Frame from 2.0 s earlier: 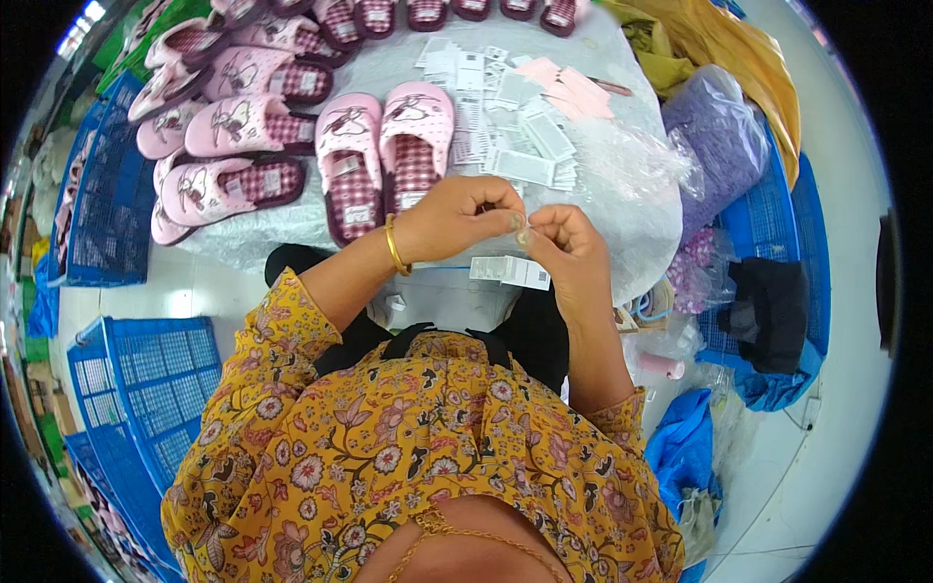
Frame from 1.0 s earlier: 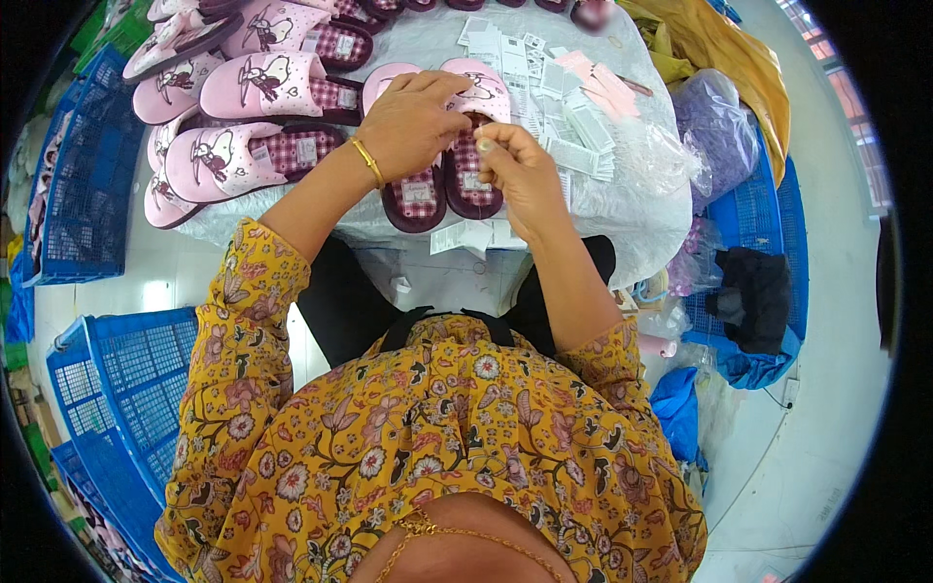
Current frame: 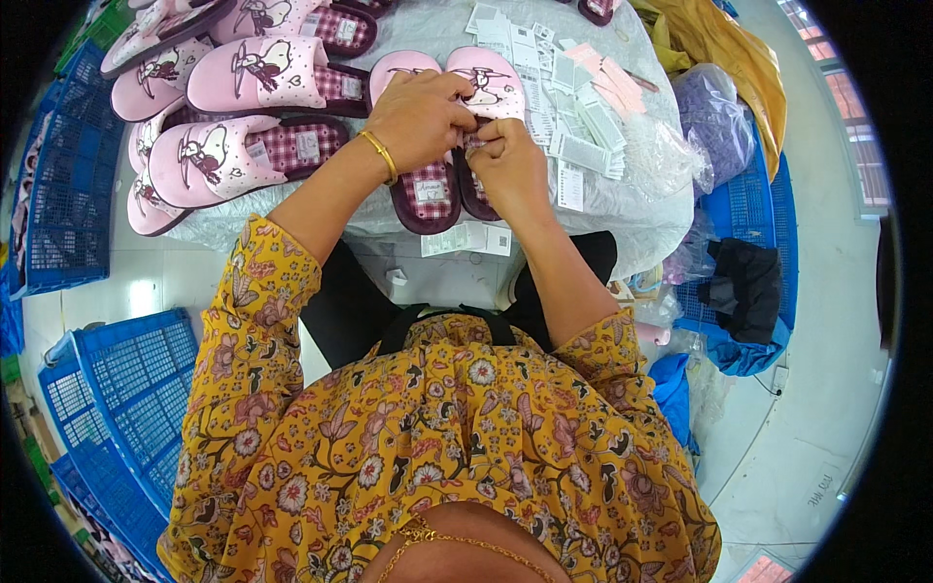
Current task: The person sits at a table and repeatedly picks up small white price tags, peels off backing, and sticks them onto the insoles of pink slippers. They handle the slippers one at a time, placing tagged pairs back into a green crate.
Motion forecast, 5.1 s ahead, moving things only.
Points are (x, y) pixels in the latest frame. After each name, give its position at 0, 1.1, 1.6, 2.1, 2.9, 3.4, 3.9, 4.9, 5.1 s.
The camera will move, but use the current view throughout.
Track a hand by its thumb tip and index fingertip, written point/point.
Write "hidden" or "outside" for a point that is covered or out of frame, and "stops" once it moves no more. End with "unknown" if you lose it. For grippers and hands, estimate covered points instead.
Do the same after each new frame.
pink slipper with plaid insole: (423, 175) (418, 162) (429, 171) (431, 171) (429, 161) (425, 155) (427, 158) (415, 106) (415, 106)
bunch of white and pink tags on a plastic loop: (469, 239) (502, 257) (487, 264) (489, 263) (492, 265) (483, 250) (505, 253) (482, 211) (479, 211)
left hand: (454, 131)/(466, 128) (423, 122)/(429, 116) (427, 140)/(441, 132) (430, 138)/(446, 131) (431, 121)/(442, 113) (431, 100)/(432, 91) (442, 114)/(443, 104) (473, 146)/(477, 138) (473, 148)/(475, 140)
right hand: (477, 153)/(486, 139) (490, 129)/(484, 121) (460, 164)/(469, 138) (466, 158)/(470, 137) (494, 170)/(510, 153) (496, 246)/(502, 229) (518, 220)/(520, 213) (498, 152)/(494, 141) (495, 154)/(490, 143)

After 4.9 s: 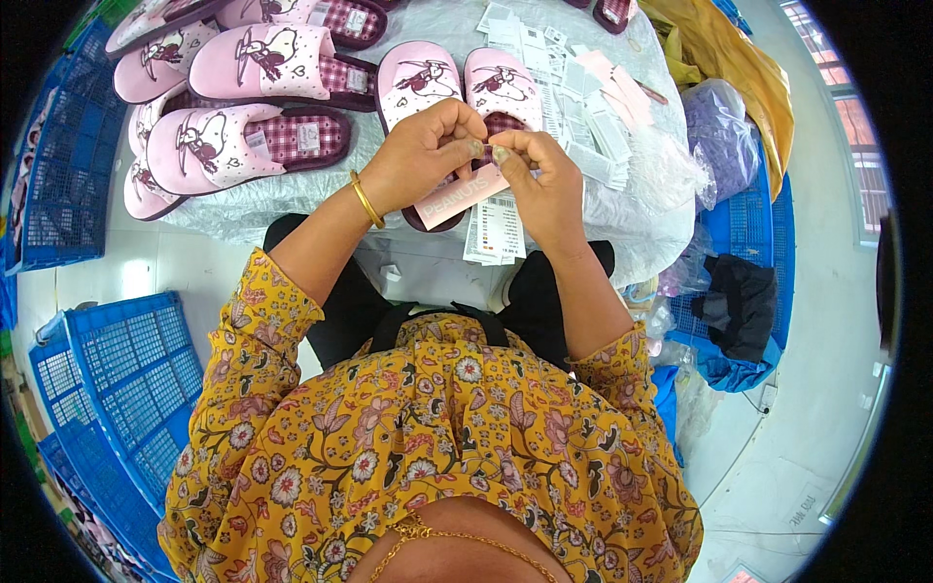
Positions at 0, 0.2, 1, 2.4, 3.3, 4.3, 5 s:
pink slipper with plaid insole: (420, 105) (420, 105) (420, 105) outside hidden hidden hidden
pink slipper with plaid insole: (503, 108) (503, 108) (503, 108) outside hidden hidden hidden
pink slipper with plaid insole: outside outside outside outside outside (473, 122) (473, 122)
pink slipper with plaid insole: (614, 13) (614, 13) (614, 13) (614, 13) outside (540, 130) (540, 130)
bunch of white and pink tags on a plastic loop: (481, 214) (479, 214) (482, 219) outside hidden hidden hidden
pink card tag: hidden hidden hidden hidden hidden (657, 96) (619, 83)
left hand: (476, 147)/(481, 140) (477, 150)/(479, 142) (468, 158)/(470, 155) (367, 153)/(362, 144) (372, 167)/(365, 157) (404, 129)/(392, 111) (376, 149)/(362, 131)
right hand: (502, 155)/(498, 144) (498, 157)/(494, 146) (490, 165)/(492, 160) outside outside (557, 99)/(569, 79) (619, 93)/(629, 81)

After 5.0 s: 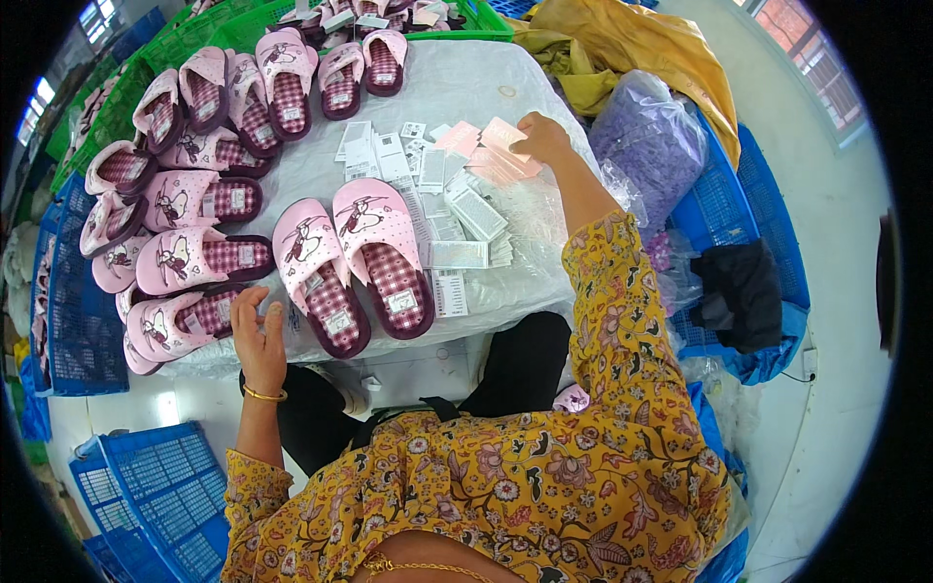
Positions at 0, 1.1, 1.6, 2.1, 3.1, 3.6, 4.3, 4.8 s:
pink card tag: (506, 138) (503, 221) (564, 207) (570, 235) (582, 260) (563, 271) (555, 314) (549, 331)
thin clear plastic tag fastener: hidden (542, 270) hidden hidden (578, 310) (557, 308) (565, 304) (557, 312)
left hand: (275, 306)/(264, 293) (478, 219)/(465, 216) (556, 204)/(552, 203) (566, 232)/(564, 231) (568, 259)/(564, 259) (545, 273)/(545, 270) (530, 318)/(536, 305) (530, 333)/(537, 319)
right hand: (512, 148)/(521, 129) (547, 283)/(553, 271) (520, 264)/(515, 258) (491, 326)/(493, 316) (578, 319)/(579, 310) (559, 313)/(567, 292) (563, 312)/(571, 290) (560, 319)/(562, 307)

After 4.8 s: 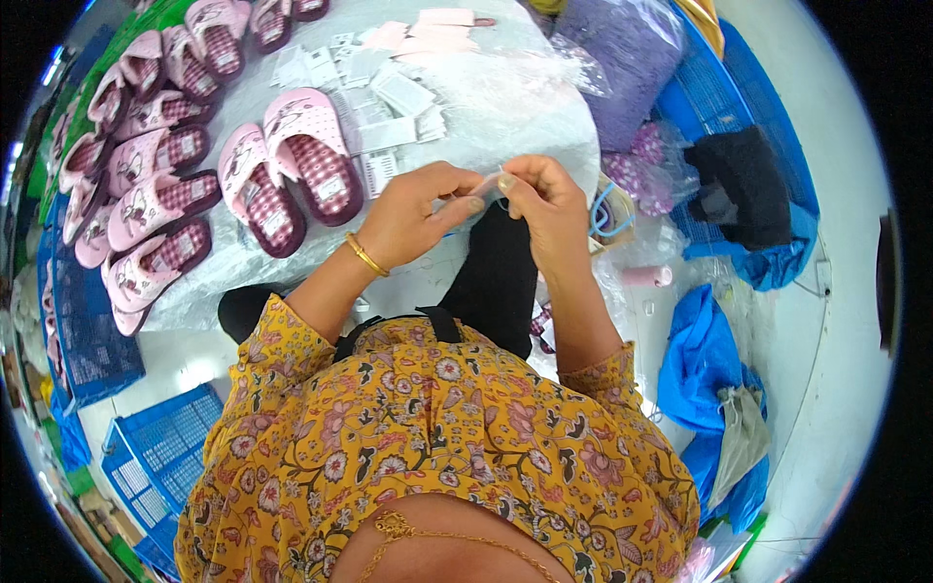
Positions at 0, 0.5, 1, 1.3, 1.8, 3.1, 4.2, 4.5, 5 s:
thin clear plastic tag fastener: (500, 175) (463, 220) (451, 215) (453, 210) (428, 202) (425, 231) stops
white barcode tag: (380, 173) (380, 173) (380, 173) (385, 171) (410, 225) (402, 252) (397, 245) (400, 241) (408, 243)
left hand: (470, 200)/(477, 186) (450, 209)/(445, 206) (384, 205)/(388, 181) (380, 202)/(386, 189) (387, 244)/(374, 220) (409, 244)/(401, 222) (403, 231)/(398, 224) (406, 235)/(398, 229) (408, 245)/(403, 237)
right hand: (504, 181)/(506, 169) (478, 227)/(484, 214) (454, 227)/(456, 218) (456, 220)/(458, 212) (429, 206)/(431, 205) (432, 238)/(435, 226) (435, 240)/(441, 216) (427, 235)/(433, 208) (428, 235)/(429, 223)

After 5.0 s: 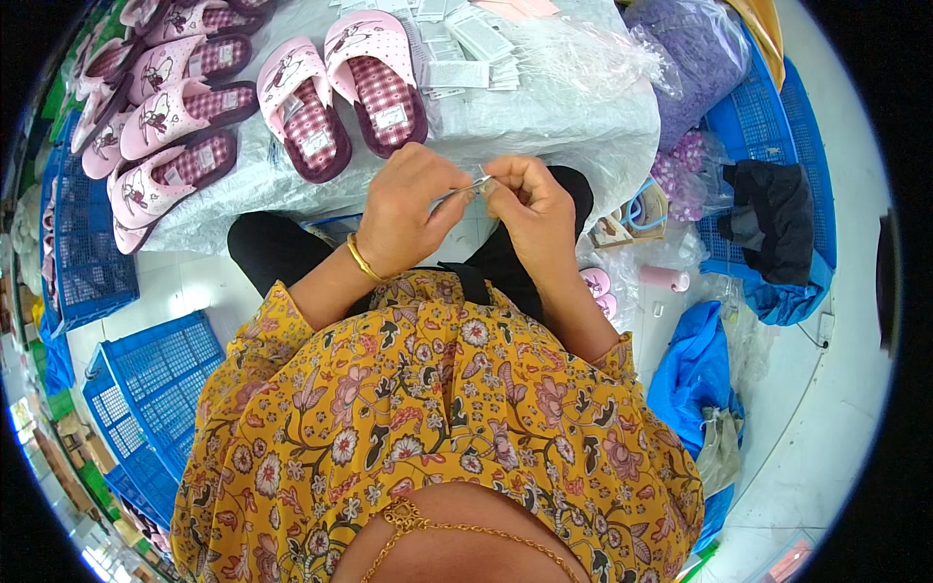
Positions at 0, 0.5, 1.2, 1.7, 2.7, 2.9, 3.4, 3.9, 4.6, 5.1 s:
thin clear plastic tag fastener: (483, 178) (479, 185) (474, 181) (481, 163) (507, 71) (506, 79) (476, 90) (478, 96) (481, 115) (480, 130)
white barcode tag: (466, 189) hidden hidden (483, 195) (513, 179) (512, 183) (460, 169) (497, 192) (491, 180) (480, 159)
white printed label tag: hidden (458, 73) (458, 73) (461, 77) (471, 54) (468, 58) (478, 78) (475, 86) (466, 133) (460, 163)
left hand: (464, 192)/(462, 182) (466, 186)/(465, 187) (470, 177)/(464, 172) (452, 88)/(453, 62) (453, 49)/(440, 27) (453, 50)/(443, 51) (466, 85)/(459, 78) (467, 97)/(459, 90) (460, 124)/(452, 123) outside
right hand: (484, 186)/(487, 174) (479, 193)/(485, 186) (479, 186)/(482, 175) (484, 168)/(483, 158) (509, 74)/(511, 70) (512, 85)/(521, 74) (478, 98)/(495, 68) (478, 104)/(488, 77) (491, 128)/(507, 109) (480, 141)/(483, 127)

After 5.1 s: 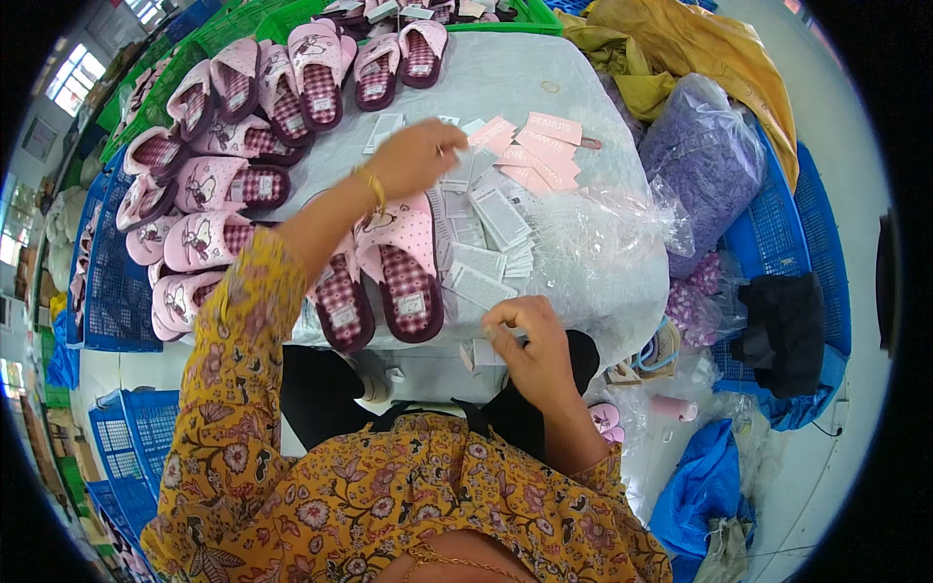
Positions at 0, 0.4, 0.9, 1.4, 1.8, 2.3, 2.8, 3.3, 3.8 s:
thin clear plastic tag fastener: (487, 324) (492, 359) (509, 319) (484, 261) (487, 263) (481, 255) (457, 333) (408, 366) (401, 267)
white barcode tag: (484, 354) (474, 353) (498, 353) (493, 361) (495, 361) (493, 361) (462, 380) (396, 402) (408, 365)
white printed label tag: (466, 357) (468, 355) (470, 352) (459, 363) (461, 364) (460, 364) (430, 379) (369, 407) (370, 358)
small white QR code tag: hidden (449, 128) (452, 145) (450, 193) (447, 176) (480, 247) (454, 330) hidden hidden
left hand: (449, 161)/(457, 150) (436, 133)/(442, 118) (445, 139)/(434, 136) (449, 190)/(441, 181) (444, 168)/(436, 160) (466, 257)/(461, 247) (444, 333)/(445, 332) (394, 366)/(393, 360) (376, 264)/(382, 253)
right hand: (486, 333)/(490, 322) (491, 375)/(494, 363) (508, 325)/(512, 307) (486, 272)/(505, 242) (489, 272)/(509, 242) (480, 266)/(497, 240) (454, 347)/(463, 331) (410, 373)/(414, 366) (402, 275)/(408, 267)

